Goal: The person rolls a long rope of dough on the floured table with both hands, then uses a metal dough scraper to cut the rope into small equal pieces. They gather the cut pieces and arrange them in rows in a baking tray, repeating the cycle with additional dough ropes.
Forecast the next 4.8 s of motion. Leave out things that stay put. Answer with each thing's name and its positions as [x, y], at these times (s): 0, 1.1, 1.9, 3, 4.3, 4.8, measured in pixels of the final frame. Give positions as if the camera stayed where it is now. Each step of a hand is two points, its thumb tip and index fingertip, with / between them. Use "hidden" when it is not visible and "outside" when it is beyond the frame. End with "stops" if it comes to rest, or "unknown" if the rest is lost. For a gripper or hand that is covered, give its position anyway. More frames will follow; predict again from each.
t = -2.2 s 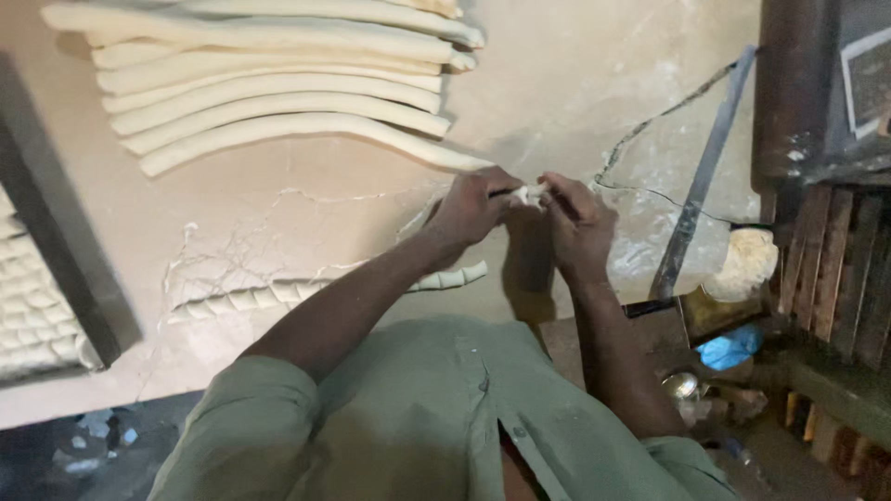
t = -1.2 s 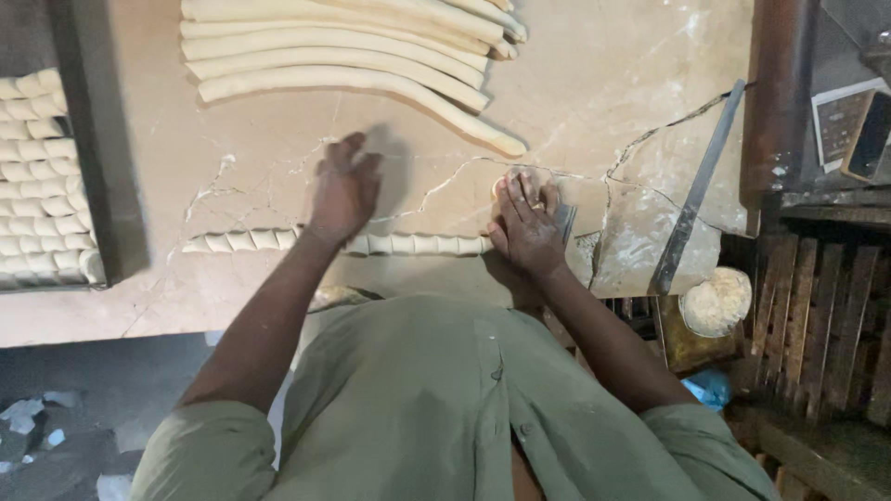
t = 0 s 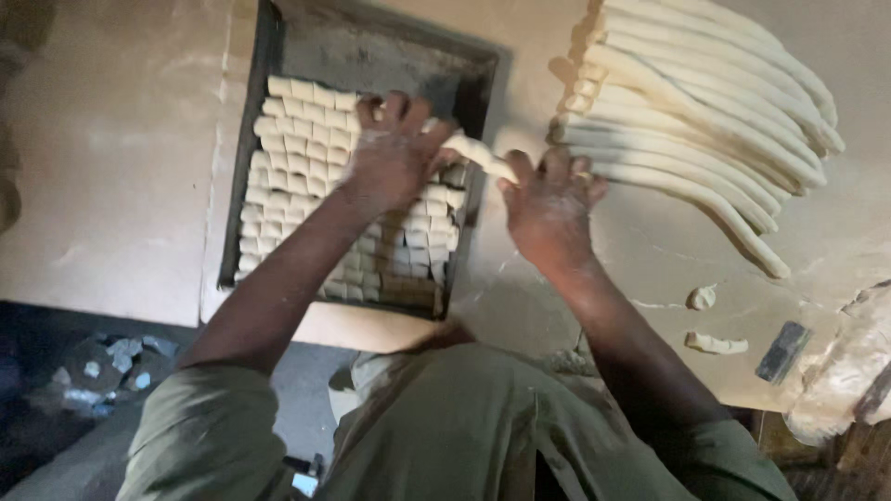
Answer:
dough rope: [466, 146] [368, 83] stops
dough rope: [689, 188] [689, 188] [689, 188] [689, 188] [628, 324] [638, 287]
small dough lump: [702, 296] [702, 296] [661, 276] hidden hidden hidden
left hand: [452, 160]/[449, 131] [610, 325]/[637, 287] [478, 156]/[476, 120] [688, 186]/[730, 132] [577, 363]/[587, 317] [567, 271]/[589, 230]
right hand: [506, 191]/[514, 165] [657, 338]/[672, 321] [651, 280]/[664, 255] [573, 274]/[608, 236] [592, 346]/[619, 314] [690, 256]/[746, 234]

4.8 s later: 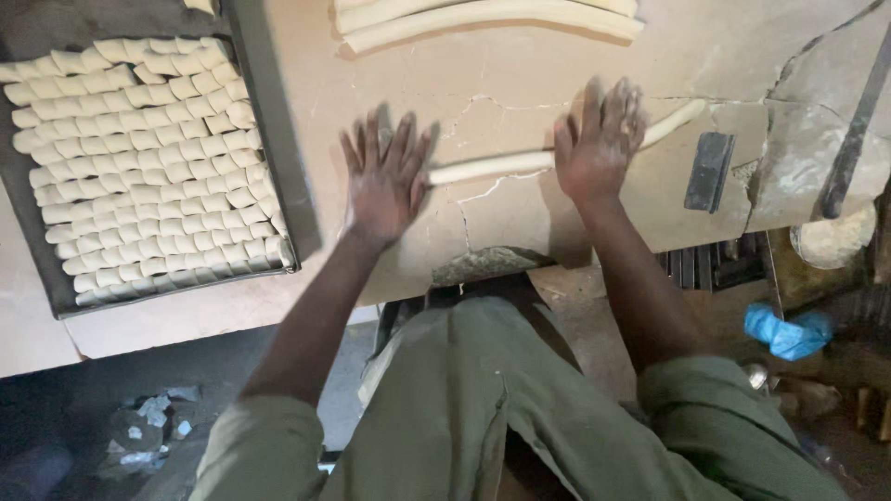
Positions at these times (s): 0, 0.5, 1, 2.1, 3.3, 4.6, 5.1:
metal dough scraper: [709, 171] [709, 171] [709, 171] [399, 233] [462, 194] [570, 189] [620, 185]
dough rope: [522, 161] [534, 165] [530, 205] [501, 203] [516, 201] [523, 197] [507, 199]
left hand: [431, 172]/[434, 118] [410, 155]/[377, 119] [411, 245]/[372, 210] [359, 232]/[354, 205] [430, 223]/[426, 180] [528, 212]/[525, 174] [567, 212]/[559, 178]
right hand: [552, 103]/[595, 49] [615, 117]/[636, 63] [618, 222]/[649, 174] [420, 262]/[419, 212] [466, 218]/[476, 173] [564, 217]/[579, 175] [608, 206]/[623, 176]

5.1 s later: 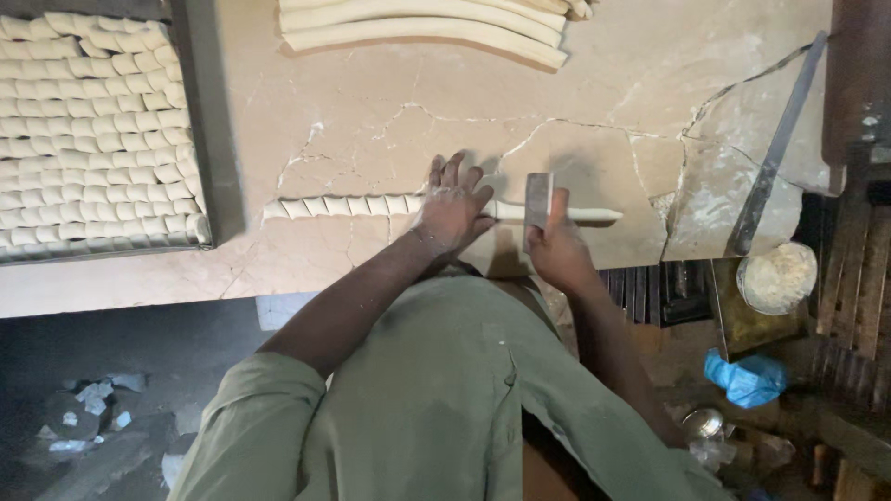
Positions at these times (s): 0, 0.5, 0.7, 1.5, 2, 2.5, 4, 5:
metal dough scraper: [539, 202] [581, 207] [590, 210] [621, 185] [611, 157] stops
dough rope: [439, 206] [433, 207] [424, 206] [420, 205] [433, 206] [321, 121] [535, 213] [206, 58]
left hand: [496, 225]/[492, 192] [525, 230]/[525, 195] [536, 228]/[537, 205] [561, 233]/[561, 193] [348, 218]/[328, 178] [278, 127]/[274, 94] [515, 245]/[521, 196] [173, 73]/[156, 23]
right hand: [532, 222]/[548, 195] [566, 227]/[579, 203] [577, 233]/[592, 205] [604, 208]/[622, 187] [457, 213]/[460, 183] [318, 132]/[322, 107] [545, 232]/[558, 211] [192, 64]/[168, 30]

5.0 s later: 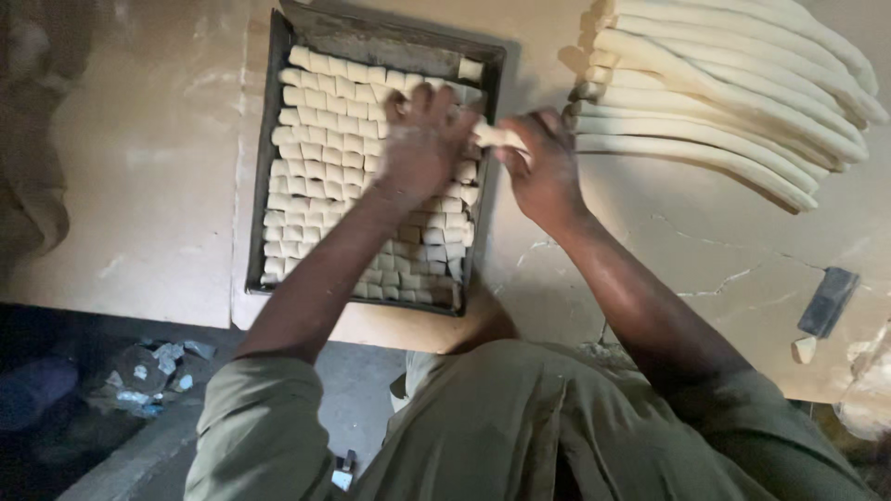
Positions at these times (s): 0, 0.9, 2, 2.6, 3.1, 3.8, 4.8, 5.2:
dough rope: [484, 134] [377, 73] stops
dough rope: [703, 153] [712, 183] [675, 247] [675, 247] [675, 247] [675, 247] [667, 280] [650, 327]
small dough end piece: [805, 349] [805, 349] [884, 216] [870, 214] [714, 249] hidden hidden hidden
left hand: [472, 152]/[477, 108] [701, 169]/[732, 108] [598, 306]/[594, 267] [641, 226]/[635, 185] [664, 266]/[659, 238] [654, 166]/[658, 108] [710, 280]/[730, 232] [646, 359]/[665, 315]
right hand: [503, 154]/[503, 126] [680, 306]/[707, 278] [876, 206]/[882, 189] [837, 233]/[870, 193] [712, 243]/[727, 218] [796, 294]/[845, 277] [756, 254]/[786, 217] [657, 350]/[680, 317]

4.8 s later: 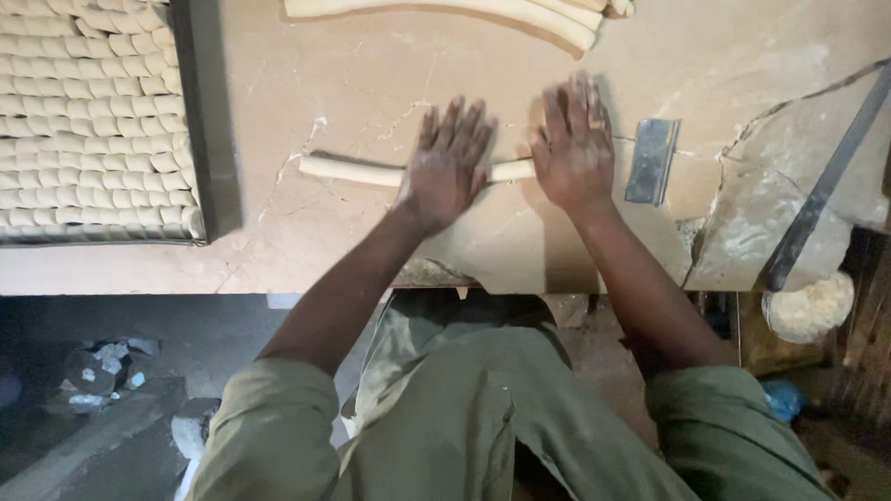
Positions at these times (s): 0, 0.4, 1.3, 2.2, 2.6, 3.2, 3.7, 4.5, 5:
metal dough scraper: [650, 161] [650, 161] [650, 161] [650, 161] [573, 179] [312, 202] [349, 207] [422, 213] [470, 218]
dough rope: [452, 174] [458, 234] [462, 207] [460, 239] [440, 215] [439, 219] [446, 221] [471, 219] [454, 216]
left hand: [498, 166]/[502, 104] [459, 269]/[470, 218] [356, 194]/[343, 154] [414, 270]/[399, 223] [330, 215]/[332, 192] [308, 219]/[304, 197] [341, 221]/[344, 190] [402, 231]/[405, 204] [439, 231]/[445, 195]
right hand: [528, 124]/[547, 72] [457, 255]/[471, 213] [567, 189]/[594, 151] [625, 201]/[673, 186] [557, 188]/[567, 171] [335, 236]/[337, 186] [372, 236]/[384, 190] [430, 235]/[442, 196] [476, 238]/[489, 202]

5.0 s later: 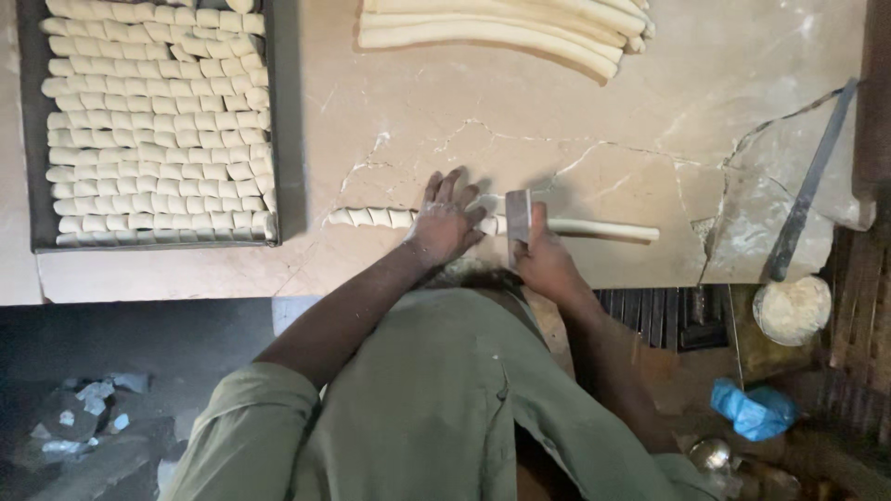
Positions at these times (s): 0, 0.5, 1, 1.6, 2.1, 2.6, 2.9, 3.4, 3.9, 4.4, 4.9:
metal dough scraper: [518, 220] [556, 222] [595, 224] [646, 232] [675, 237] [680, 179] [666, 162] [666, 175] stops
dough rope: [493, 224] [485, 225] [477, 226] [477, 224] [483, 225] [497, 224] [481, 225] [430, 208] [211, 18] outside outside
left hand: [481, 237]/[485, 205] [515, 239]/[515, 213] [552, 237]/[548, 217] [590, 244]/[590, 219] [627, 250]/[631, 219] [533, 141]/[526, 128] [377, 181]/[343, 153] [414, 221]/[416, 185] [213, 55]/[201, 3] [164, 26]/outside [409, 192]/[408, 140]
right hand: [517, 242]/[528, 209] [552, 243]/[564, 213] [589, 244]/[600, 218] [624, 251]/[643, 225] [658, 256]/[681, 231] [660, 198]/[682, 201] [632, 188]/[646, 188] [446, 227]/[450, 197] [263, 55]/[259, 11] [249, 64]/[261, 4] [422, 231]/[421, 211]

